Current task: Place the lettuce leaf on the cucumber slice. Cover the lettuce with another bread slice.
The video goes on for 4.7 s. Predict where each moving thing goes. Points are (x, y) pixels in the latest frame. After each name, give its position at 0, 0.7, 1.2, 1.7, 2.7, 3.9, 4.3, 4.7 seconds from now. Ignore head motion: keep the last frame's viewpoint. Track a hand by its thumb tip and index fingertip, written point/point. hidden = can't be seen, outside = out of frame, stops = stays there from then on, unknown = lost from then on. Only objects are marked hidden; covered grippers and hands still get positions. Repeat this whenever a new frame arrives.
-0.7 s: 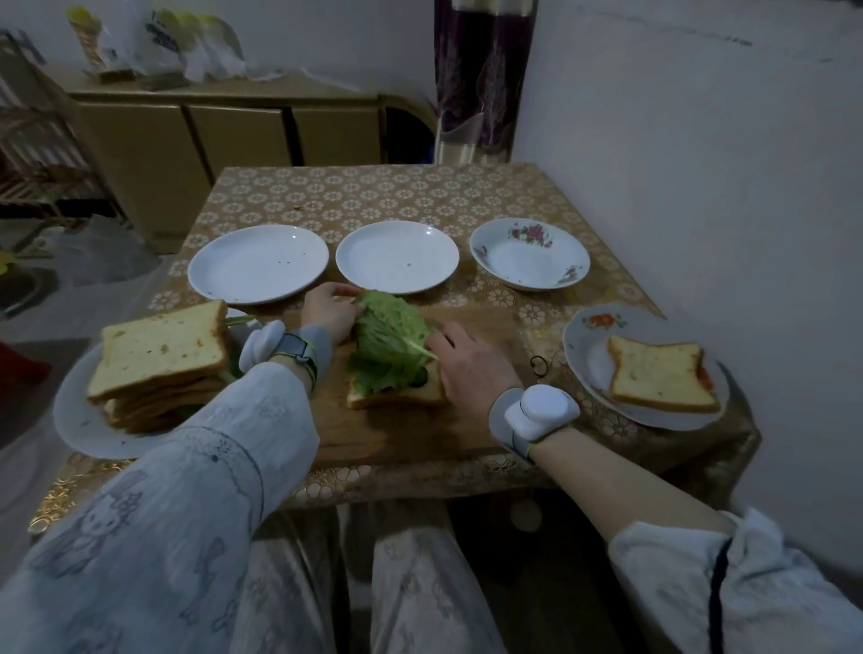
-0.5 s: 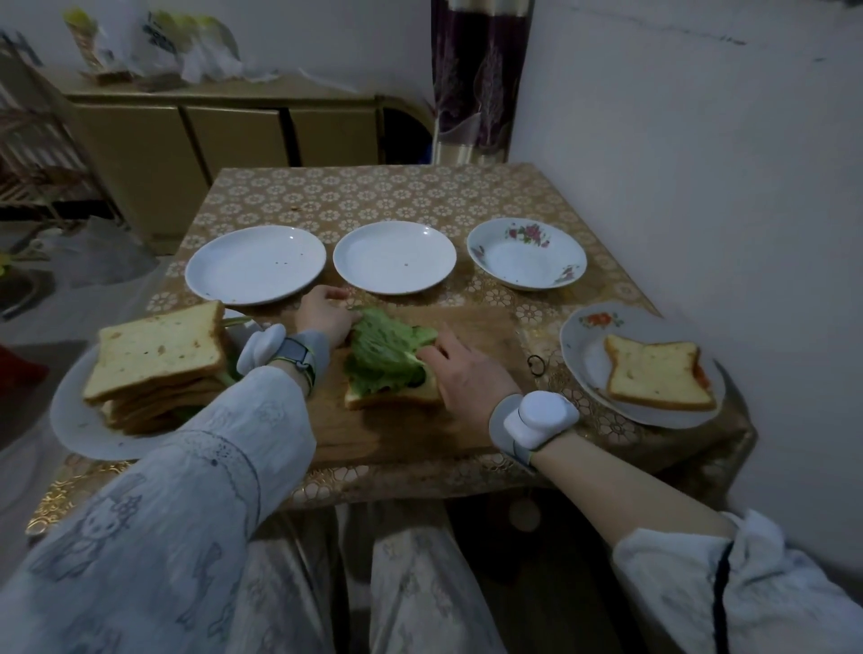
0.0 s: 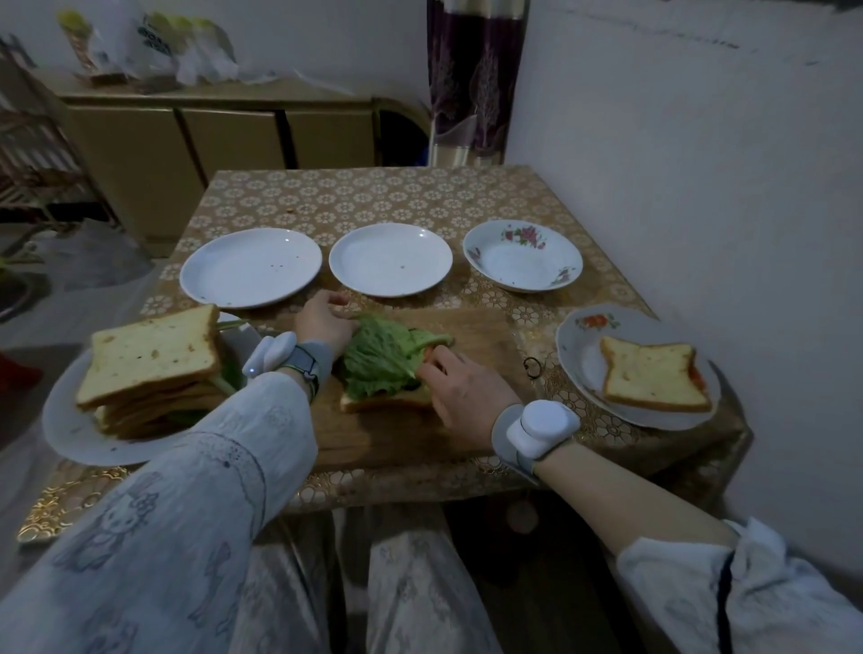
green lettuce leaf: (383, 356) (423, 374) stops
plain bread slice: (653, 373) (653, 373) (640, 371) (641, 372) (627, 327) (395, 345) (395, 353) (393, 358)
left hand: (358, 319)/(344, 303) (475, 323)/(483, 319) (602, 358)/(599, 337) (606, 348)/(604, 358) (597, 328)/(609, 329) (340, 332)/(349, 332) (350, 335)/(351, 335) (350, 339)/(347, 331)
right hand: (432, 385)/(414, 363) (540, 347)/(533, 340) (680, 367)/(681, 377) (680, 354)/(695, 359) (648, 286)/(636, 289) (417, 322)/(422, 314) (427, 323)/(416, 334) (429, 335)/(432, 340)

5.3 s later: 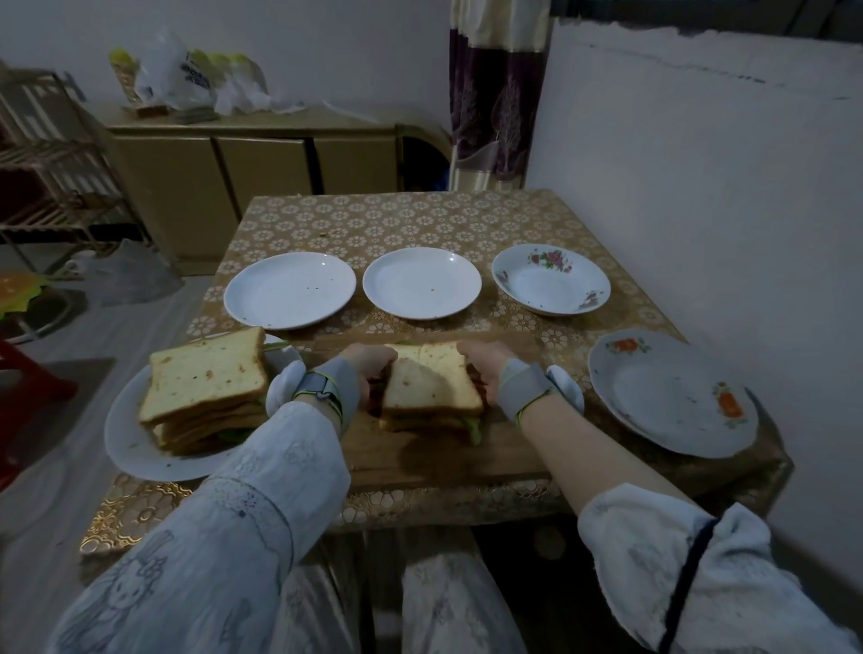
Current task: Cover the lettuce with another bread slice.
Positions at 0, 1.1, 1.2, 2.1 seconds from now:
green lettuce leaf: (465, 423) (467, 402) (459, 385) hidden
plain bread slice: (430, 378) (429, 358) (420, 339) (198, 350)
bread slice with cucumber topping: (427, 425) (429, 407) (421, 388) (201, 401)
left hand: (397, 363)/(396, 372) (399, 351)/(395, 359) (388, 327)/(379, 332) (151, 341)/(146, 356)
right hand: (458, 347)/(467, 356) (452, 351)/(458, 346) (437, 317)/(445, 326) (221, 316)/(246, 328)

